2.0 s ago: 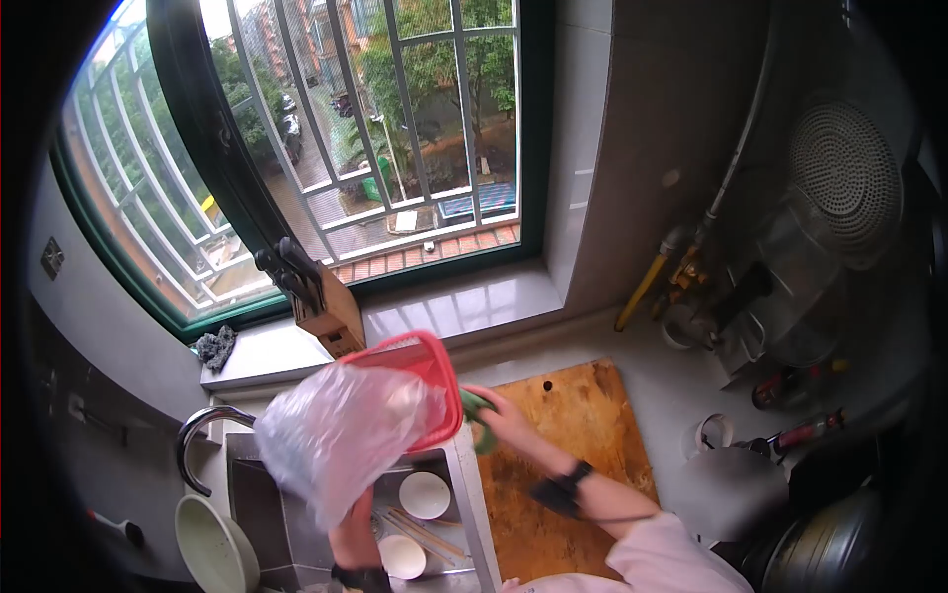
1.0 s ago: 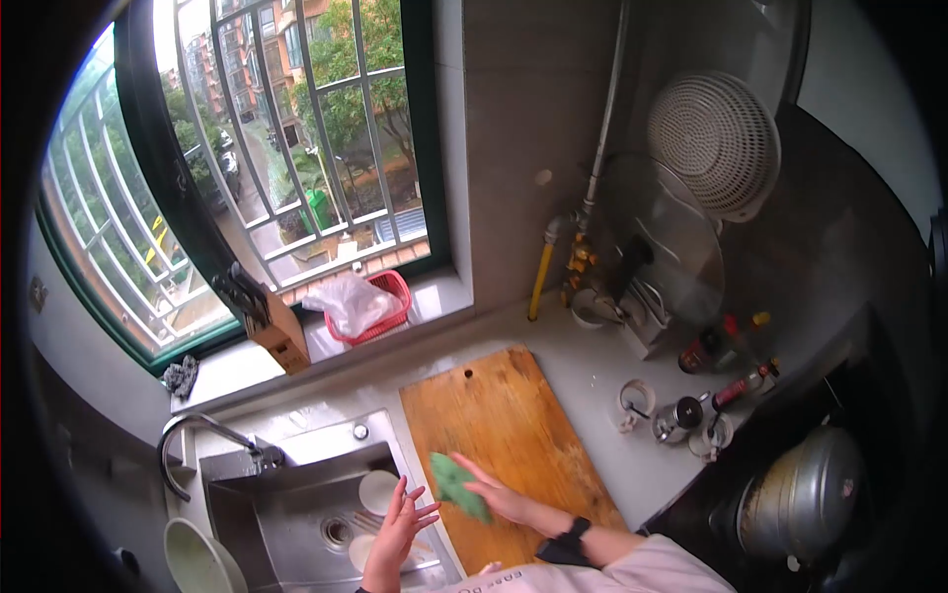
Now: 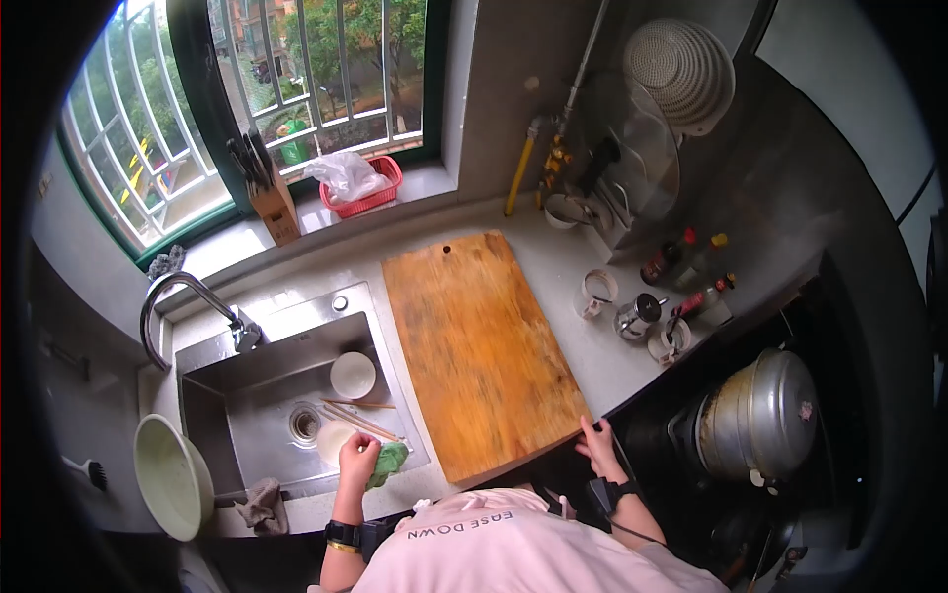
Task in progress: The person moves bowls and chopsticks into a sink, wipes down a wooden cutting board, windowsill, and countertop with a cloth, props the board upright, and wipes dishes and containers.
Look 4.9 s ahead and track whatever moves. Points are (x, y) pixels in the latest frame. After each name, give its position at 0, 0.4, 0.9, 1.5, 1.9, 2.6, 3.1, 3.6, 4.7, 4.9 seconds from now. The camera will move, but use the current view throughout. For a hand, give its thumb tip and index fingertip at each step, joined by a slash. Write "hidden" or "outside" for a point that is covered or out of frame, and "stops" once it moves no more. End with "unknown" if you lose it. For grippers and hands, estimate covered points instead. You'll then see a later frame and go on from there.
green cloth: (388, 463) (424, 484) (412, 494) (405, 500) (363, 438) (416, 453) (385, 350) (360, 216) (379, 184) (380, 180)
wooden cutting board: (481, 353) (485, 350) (473, 359) (470, 358) (477, 328) (476, 309) (469, 285) (441, 153) (454, 129) (451, 126)
left hand: (373, 441)/(374, 442) (432, 463)/(429, 455) (416, 473)/(408, 464) (400, 479)/(396, 461) (361, 409)/(327, 361) (424, 418)/(431, 407) (360, 332)/(341, 288) (357, 175)/(347, 169) (399, 152)/(388, 132) (398, 150)/(388, 132)
right hand: (584, 417)/(598, 416) (582, 392)/(587, 408) (560, 418)/(561, 429) (557, 428)/(563, 433) (603, 363)/(596, 327) (594, 317)/(582, 283) (615, 263)/(590, 256) (569, 81)/(556, 93) (517, 128)/(541, 116) (517, 133)/(544, 121)

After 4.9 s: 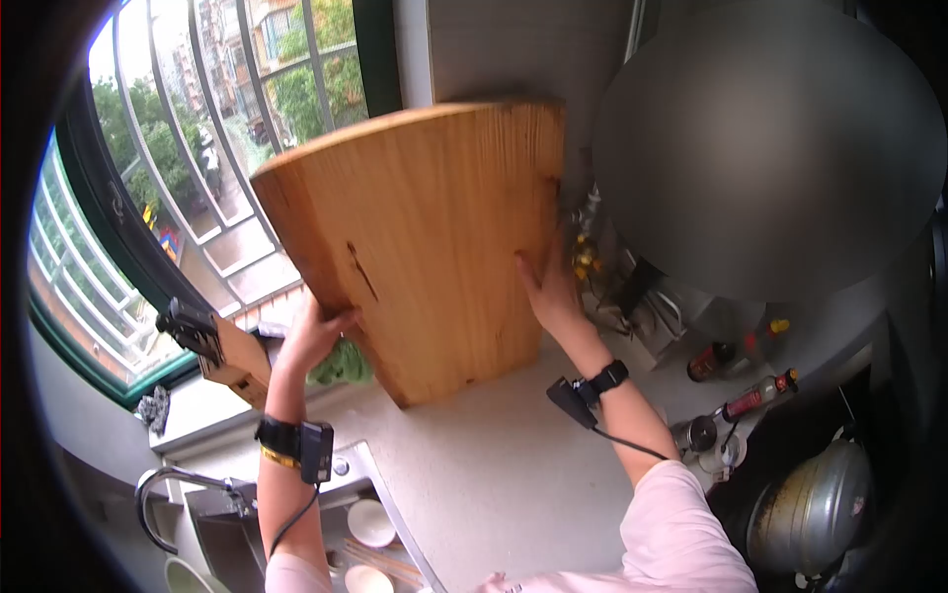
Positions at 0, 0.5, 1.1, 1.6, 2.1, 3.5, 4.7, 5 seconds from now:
green cloth: (341, 365) (362, 390) (375, 405) (372, 443) (480, 554) outside outside outside
wooden cutting board: (430, 249) (427, 249) (428, 260) (438, 273) stops
clear seasoning cup with small spoon: (646, 424) (646, 424) (646, 424) (646, 424) (646, 424) (560, 370) stops
white bowl with metal spoon: (594, 315) (594, 315) (594, 315) (594, 315) (594, 315) (594, 315) (601, 328) (606, 342)
left hand: (356, 316)/(340, 285) (362, 322)/(348, 306) (375, 339)/(349, 321) (359, 384)/(328, 366) (453, 518)/(438, 505) outside outside outside
right hand: (526, 259)/(563, 229) (526, 295)/(534, 291) (539, 298)/(550, 286) (533, 477)/(547, 447) (478, 580)/(485, 532) (556, 396)/(551, 396) (606, 338)/(595, 351) (611, 354)/(600, 366)

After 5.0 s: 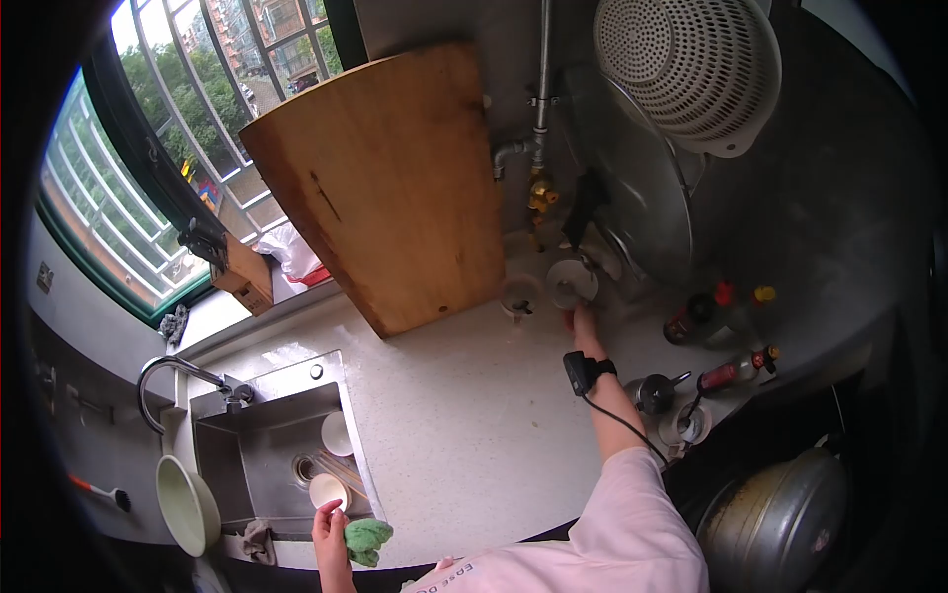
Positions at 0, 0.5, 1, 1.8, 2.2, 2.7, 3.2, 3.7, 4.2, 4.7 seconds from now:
green cloth: (367, 540) (395, 540) (424, 562) outside outside outside hidden hidden hidden outside
white bowl with metal spoon: (572, 283) (547, 374) (400, 520) hidden hidden hidden hidden hidden hidden hidden
left hand: (337, 510)/(340, 504) (373, 511)/(375, 499) (409, 535)/(402, 515) outside unknown
right hand: (577, 296)/(565, 307) (552, 400)/(546, 398) (441, 525)/(440, 520) outside outside outside unknown

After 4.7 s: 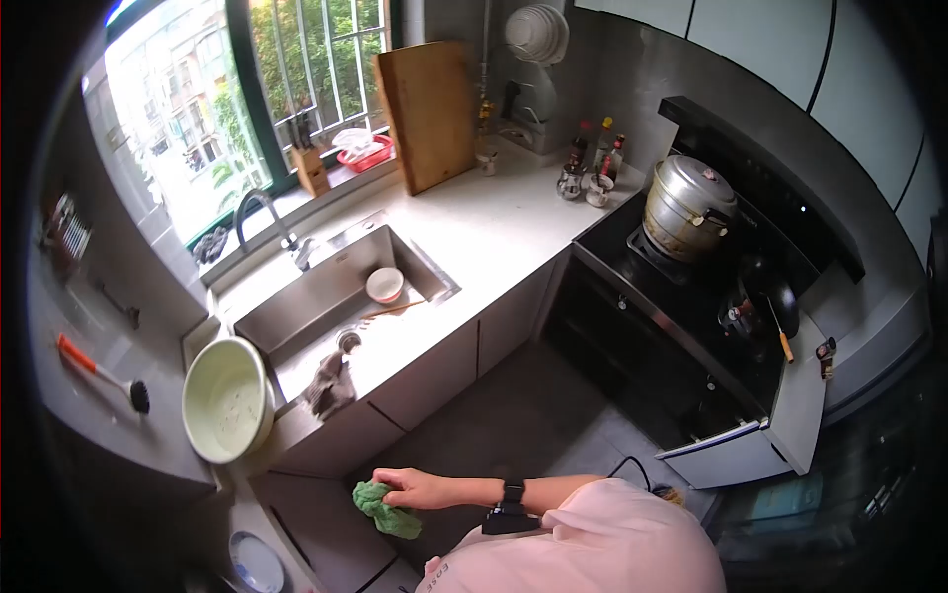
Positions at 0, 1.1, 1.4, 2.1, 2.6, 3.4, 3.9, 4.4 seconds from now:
green cloth: (385, 508) (455, 261) (516, 219) (512, 193) (416, 246) (429, 256) (491, 202) (518, 175)
left hand: outside/(309, 592) (458, 268)/(456, 268) (455, 251)/(454, 247) (442, 268)/(441, 274) (411, 285)/(411, 289) (440, 292)/(427, 290) (452, 280)/(419, 276) (466, 275)/(424, 257)
right hand: (387, 501)/(379, 496) (457, 271)/(453, 249) (521, 216)/(517, 204) (509, 208)/(506, 197) (421, 258)/(409, 243) (439, 269)/(430, 264) (493, 194)/(490, 190) (519, 181)/(517, 173)

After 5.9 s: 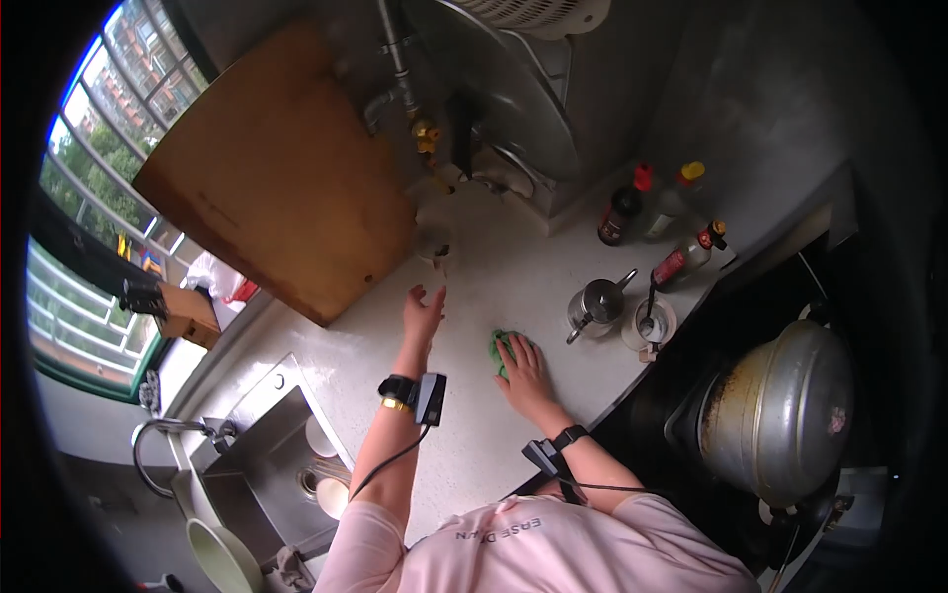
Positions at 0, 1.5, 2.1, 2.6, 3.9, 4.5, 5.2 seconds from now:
green cloth: (501, 351) (445, 378) (408, 375) (463, 327) (467, 409) (400, 470) (276, 549)
clear seasoning cup with small spoon: (436, 246) (420, 391) (416, 407) (358, 430) (381, 416) stops
left hand: (441, 289)/(420, 285) (438, 409)/(396, 370) (430, 425)/(395, 383) (376, 446)/(328, 412) (400, 435)/(348, 404) (334, 466)/(369, 447) (303, 554)/(304, 539)
right hand: (498, 375)/(502, 341) (454, 395)/(450, 373) (423, 380)/(412, 372) (468, 349)/(462, 327) (479, 384)/(460, 389) (401, 430)/(387, 445) (262, 553)/(252, 539)

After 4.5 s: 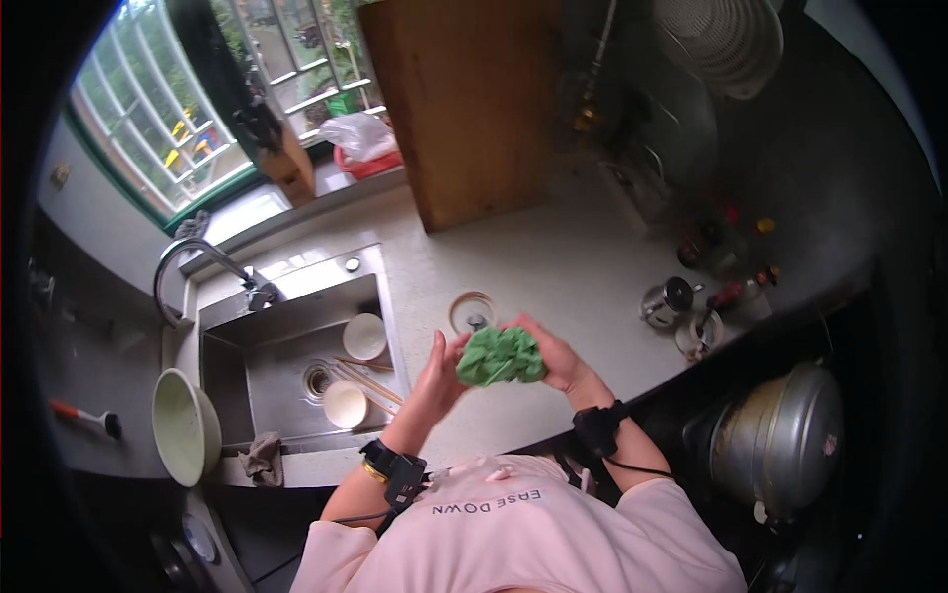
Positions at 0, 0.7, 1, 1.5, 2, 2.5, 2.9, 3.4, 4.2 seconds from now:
green cloth: (499, 357) (302, 411) (301, 409) (310, 396) (318, 385) (329, 368) (348, 394) (351, 375) (343, 380)
left hand: (436, 333)/(470, 331) (331, 427)/(338, 411) (311, 423)/(324, 418) (369, 388)/(363, 376) (340, 402)/(332, 386) (322, 399)/(297, 363) (330, 383)/(328, 371) (337, 397)/(319, 374) (321, 396)/(318, 387)
right hand: (523, 317)/(498, 329) (290, 406)/(278, 390) (281, 416)/(263, 398) (320, 380)/(310, 372) (316, 389)/(315, 378) (323, 349)/(324, 354) (330, 366)/(334, 372) (344, 348)/(347, 364) (358, 374)/(366, 370)

